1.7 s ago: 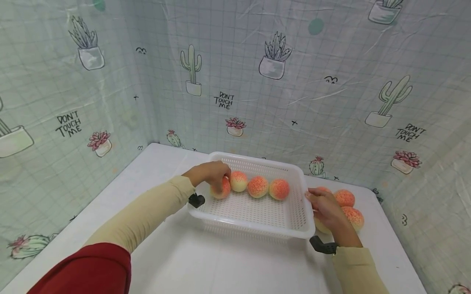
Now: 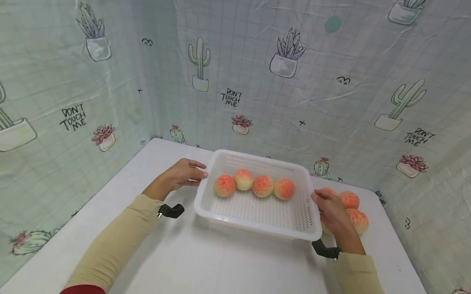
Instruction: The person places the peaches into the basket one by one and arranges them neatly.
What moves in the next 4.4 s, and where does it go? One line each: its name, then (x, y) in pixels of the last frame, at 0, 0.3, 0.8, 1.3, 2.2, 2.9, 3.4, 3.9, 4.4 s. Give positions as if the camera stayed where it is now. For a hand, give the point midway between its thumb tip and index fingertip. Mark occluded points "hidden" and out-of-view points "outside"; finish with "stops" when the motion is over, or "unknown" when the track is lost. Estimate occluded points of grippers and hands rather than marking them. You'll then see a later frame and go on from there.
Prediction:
pink and yellow peach: (326, 225) (326, 225) (326, 225) (326, 225) (326, 225) (326, 225) (332, 220) stops
right hand: (310, 192) (311, 192) (314, 192) (327, 193) (345, 212) (333, 218) (331, 221) (336, 220) (337, 218)

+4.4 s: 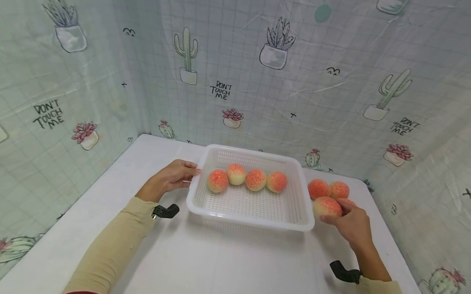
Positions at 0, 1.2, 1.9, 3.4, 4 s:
pink and yellow peach: (327, 209) (325, 200) (315, 193) (283, 187) (273, 186)
right hand: (329, 209) (327, 200) (314, 194) (281, 188) (269, 187)

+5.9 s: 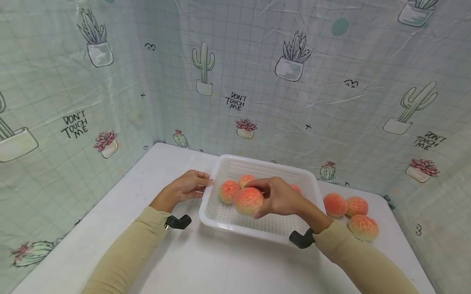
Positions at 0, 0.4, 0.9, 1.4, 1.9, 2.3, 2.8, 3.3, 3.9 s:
pink and yellow peach: (249, 201) (244, 200) (239, 198) (236, 199) (234, 202) (232, 205) (230, 208) (228, 210) (227, 212)
right hand: (247, 203) (241, 202) (237, 200) (233, 200) (231, 203) (229, 205) (227, 208) (225, 211) (224, 213)

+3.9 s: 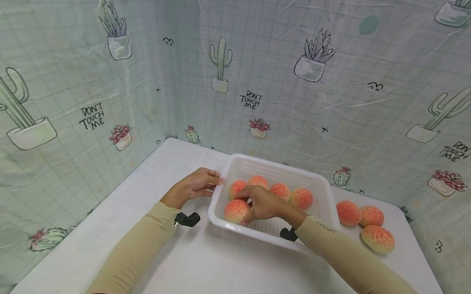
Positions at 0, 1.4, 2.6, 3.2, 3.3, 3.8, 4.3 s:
right hand: (234, 213) (249, 202) (346, 187) (382, 212) (385, 216) (383, 234) (381, 234)

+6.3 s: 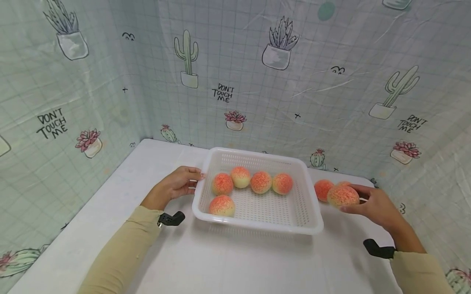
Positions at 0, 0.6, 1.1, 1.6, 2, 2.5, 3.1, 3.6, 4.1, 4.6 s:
pink and yellow peach: (343, 197) (334, 195) (329, 193) (320, 190) (312, 189) (302, 187) (292, 185) (282, 184) (271, 183) (263, 184)
right hand: (343, 197) (333, 195) (326, 193) (317, 190) (309, 190) (299, 188) (288, 188) (280, 186) (268, 186) (261, 186)

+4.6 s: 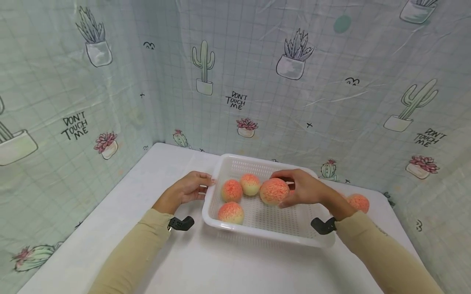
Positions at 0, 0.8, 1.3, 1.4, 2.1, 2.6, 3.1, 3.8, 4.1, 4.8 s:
pink and yellow peach: (274, 192) (263, 193) (258, 194) (258, 194) (255, 198) (253, 200) (252, 202) stops
right hand: (271, 194) (259, 195) (255, 197) (255, 197) (252, 200) (250, 203) stops

